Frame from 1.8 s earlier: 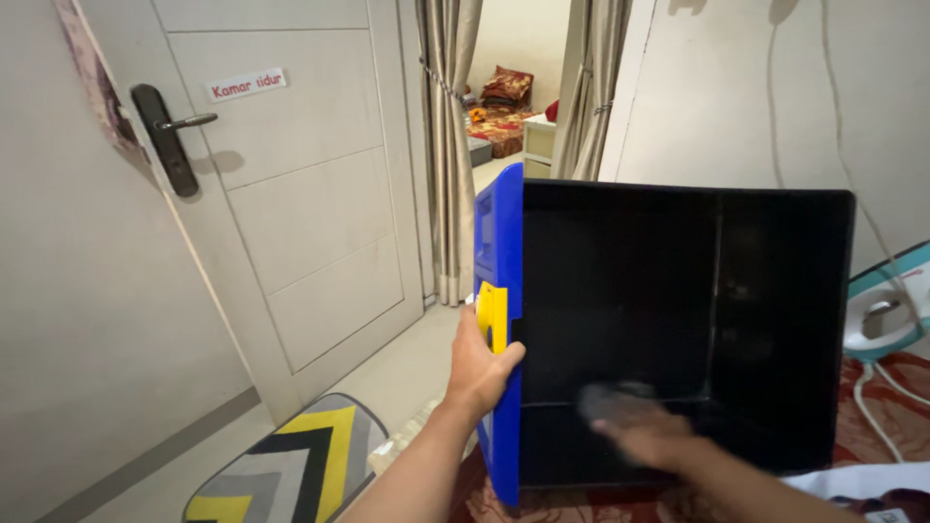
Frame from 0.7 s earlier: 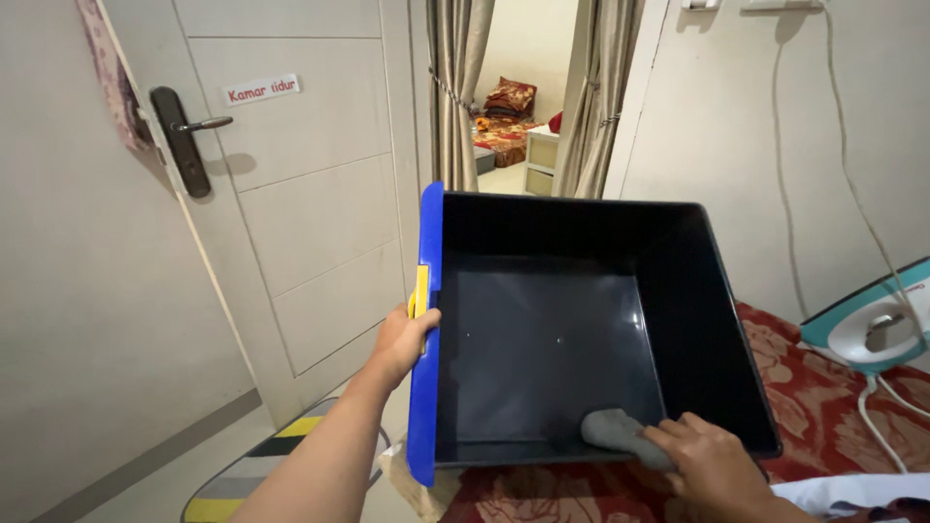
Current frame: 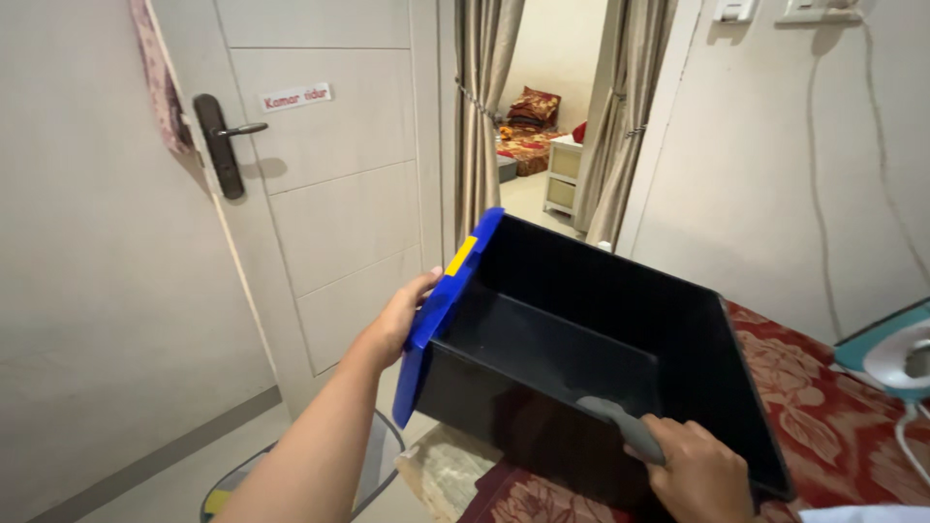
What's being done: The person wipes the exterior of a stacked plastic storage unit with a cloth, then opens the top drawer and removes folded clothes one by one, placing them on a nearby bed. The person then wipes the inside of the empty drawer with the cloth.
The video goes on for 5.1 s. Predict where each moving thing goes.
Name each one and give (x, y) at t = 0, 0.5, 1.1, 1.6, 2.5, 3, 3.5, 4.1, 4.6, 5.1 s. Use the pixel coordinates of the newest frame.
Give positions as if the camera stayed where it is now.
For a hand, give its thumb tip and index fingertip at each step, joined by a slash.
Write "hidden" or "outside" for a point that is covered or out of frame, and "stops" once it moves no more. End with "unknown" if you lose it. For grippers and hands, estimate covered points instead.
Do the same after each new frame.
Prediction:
black plastic drawer with blue front: (581, 375) (561, 373) (536, 364) (539, 359) (549, 362) (550, 353) (532, 337) (535, 334) (525, 322) (520, 328)
gray cleaning cloth: (622, 424) (548, 418) (579, 467) (597, 436) (590, 434) (554, 410) (500, 339) (539, 388) (522, 313) (448, 330)
left hand: (435, 272)/(452, 293) (487, 377)/(416, 373) (427, 342)/(385, 309) (419, 341)/(382, 313) (416, 344)/(380, 310) (417, 342)/(380, 309) (418, 340)/(379, 304) (410, 346)/(381, 309) (426, 342)/(391, 305) (424, 333)/(387, 297)
right hand: (634, 445)/(641, 444) (556, 456)/(561, 431) (594, 477)/(607, 480) (606, 456)/(606, 449) (580, 458)/(584, 461) (577, 457)/(541, 401) (503, 375)/(488, 327) (520, 434)/(530, 418) (500, 320)/(524, 289) (440, 351)/(442, 310)

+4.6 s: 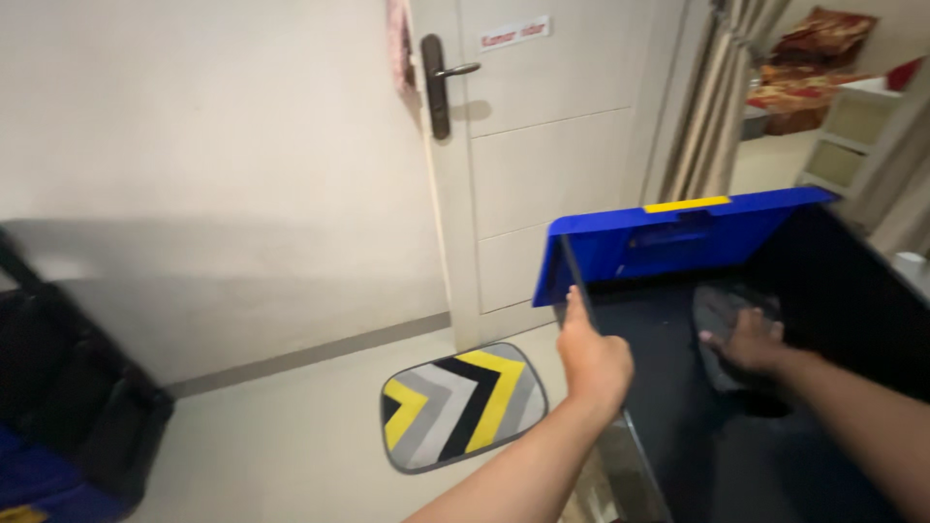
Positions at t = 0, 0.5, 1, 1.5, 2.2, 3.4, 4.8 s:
black plastic drawer with blue front: (748, 363) (739, 370) (751, 377) (756, 384) (777, 403) (793, 427) (900, 482)
gray cleaning cloth: (732, 334) (627, 328) (711, 443) (710, 364) (814, 477) outside outside
left hand: (602, 346)/(570, 291) (603, 335)/(568, 281) (598, 342)/(567, 293) (600, 342)/(571, 290) (598, 337)/(568, 290) (618, 341)/(579, 300) (686, 349)/(673, 340)
right hand: (697, 334)/(743, 304) (612, 350)/(625, 304) (720, 514)/(710, 454) (697, 385)/(708, 345) outside/(815, 471) outside outside

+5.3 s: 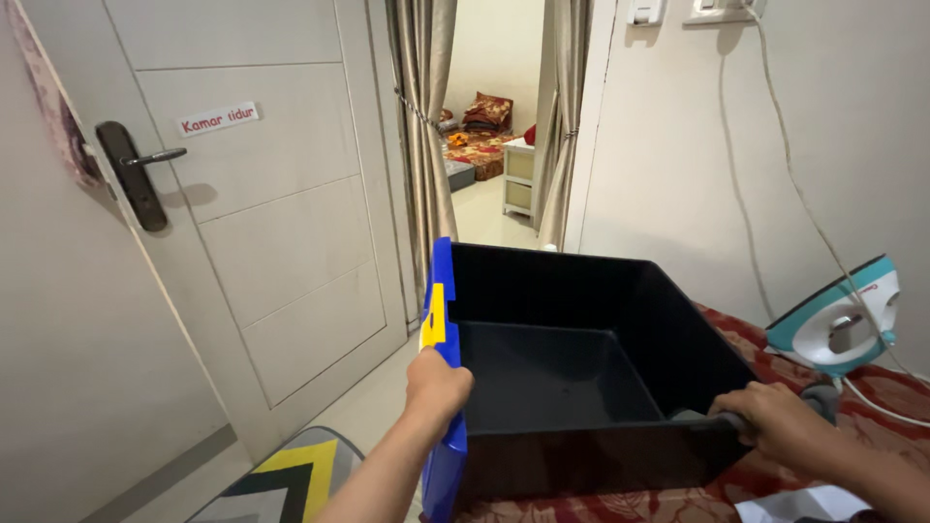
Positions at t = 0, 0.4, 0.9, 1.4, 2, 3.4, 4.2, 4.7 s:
black plastic drawer with blue front: (581, 378) (575, 393) (602, 402) (613, 332) (598, 337) (587, 310) stops
gray cleaning cloth: (734, 421) (692, 417) (704, 285) (691, 236) (776, 184) (718, 281) (636, 270) (621, 240)
left hand: (453, 380)/(443, 364) (458, 396)/(444, 386) (424, 352)/(436, 362) (440, 251)/(435, 258) (418, 233)/(410, 258) (434, 197)/(435, 220) (435, 198)/(430, 217) (437, 196)/(433, 210)
right hand: (743, 434)/(722, 428) (702, 438)/(665, 417) (659, 305)/(647, 305) (658, 256)/(648, 236) (809, 196)/(798, 205) (688, 302)/(706, 267) (614, 305)/(624, 267) (574, 253)/(592, 214)

